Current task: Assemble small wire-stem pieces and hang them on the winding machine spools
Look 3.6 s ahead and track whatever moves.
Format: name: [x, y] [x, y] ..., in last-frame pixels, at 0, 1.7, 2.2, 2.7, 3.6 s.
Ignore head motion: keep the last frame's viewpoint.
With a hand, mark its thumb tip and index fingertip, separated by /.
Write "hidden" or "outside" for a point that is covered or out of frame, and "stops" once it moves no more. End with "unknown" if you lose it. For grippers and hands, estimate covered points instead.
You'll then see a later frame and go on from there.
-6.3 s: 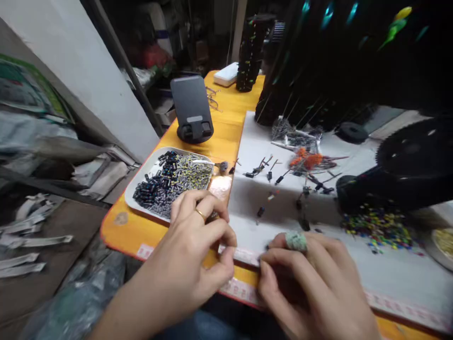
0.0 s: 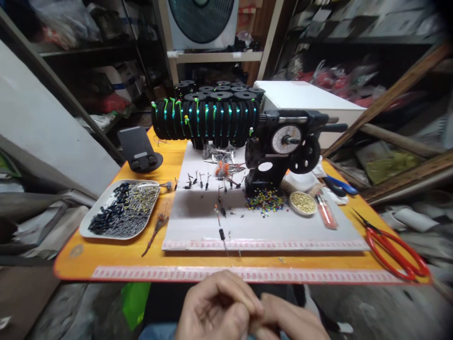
thin line rig with black cylinder and small fittings: hidden [213, 236] [212, 240] [218, 241] [209, 210]
red-handled scissors: [388, 248] hidden hidden [380, 256] [380, 256]

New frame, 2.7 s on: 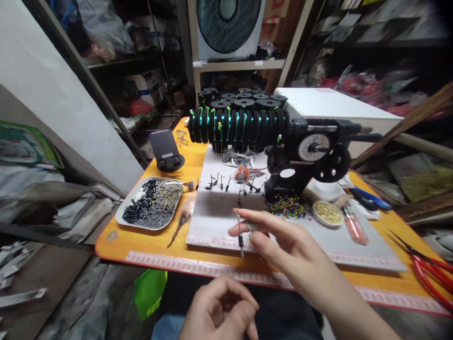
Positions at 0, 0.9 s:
thin line rig with black cylinder and small fittings: [241, 241] [237, 209]
right hand: [252, 237]/[240, 223] [236, 215]/[233, 230]

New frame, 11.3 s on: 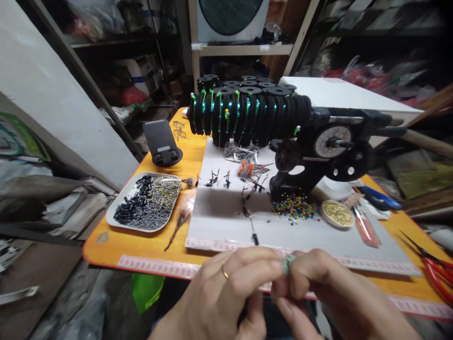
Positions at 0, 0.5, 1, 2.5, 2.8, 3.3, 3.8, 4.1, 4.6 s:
thin line rig with black cylinder and small fittings: [255, 239] [227, 246] [229, 243] [223, 237] [218, 237] [228, 239] [225, 242] [220, 245] [220, 237]
left hand: [252, 289]/[278, 270] [253, 288]/[268, 286] [238, 286]/[252, 299] [236, 267]/[238, 282] [233, 266]/[245, 270] [232, 268]/[234, 274] [237, 269]/[237, 277] [225, 275]/[226, 286] [231, 277]/[242, 280]

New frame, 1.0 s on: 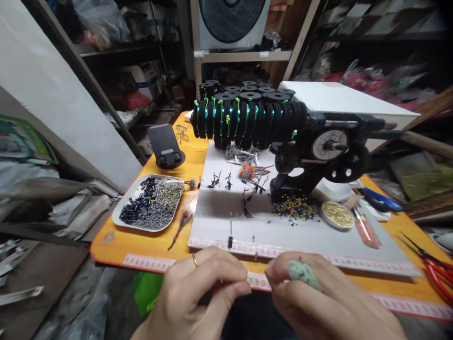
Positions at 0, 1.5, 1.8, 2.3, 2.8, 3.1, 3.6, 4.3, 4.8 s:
thin line rig with black cylinder and small fittings: [230, 242] [225, 235] [220, 235] [229, 237] [227, 239] [222, 243] [222, 235] [236, 241] [226, 237]
left hand: [239, 282]/[252, 292] [237, 263]/[239, 277] [234, 262]/[245, 265] [233, 265]/[235, 269] [238, 265]/[238, 272] [226, 271]/[227, 281] [233, 273]/[243, 275] [242, 282]/[243, 287] [237, 274]/[236, 274]
right hand: [280, 294]/[279, 308] [256, 272]/[247, 277] [259, 265]/[252, 279] [251, 266]/[240, 267] [253, 272]/[248, 271] [252, 267]/[254, 279] [253, 269]/[252, 283] [244, 276]/[254, 297] [254, 276]/[245, 278]

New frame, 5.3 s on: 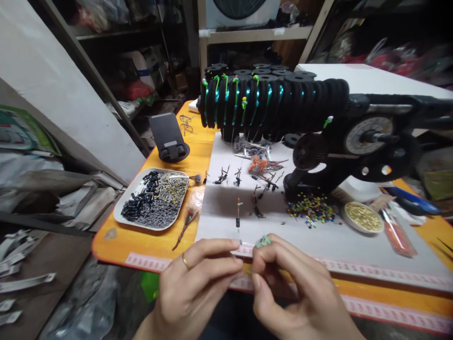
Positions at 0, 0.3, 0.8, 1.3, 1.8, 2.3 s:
thin line rig with black cylinder and small fittings: [238, 223] [230, 211] [223, 208] [223, 209] [229, 209] [233, 210]
left hand: [231, 271]/[245, 270] [212, 245]/[220, 250] [199, 241]/[202, 242] [198, 240]/[203, 243] [200, 238]/[203, 242] [201, 238]/[204, 243]
right hand: [259, 275]/[260, 284] [245, 249]/[243, 256] [227, 246]/[227, 251] [226, 248]/[227, 251] [236, 247]/[236, 254] [241, 248]/[241, 255]

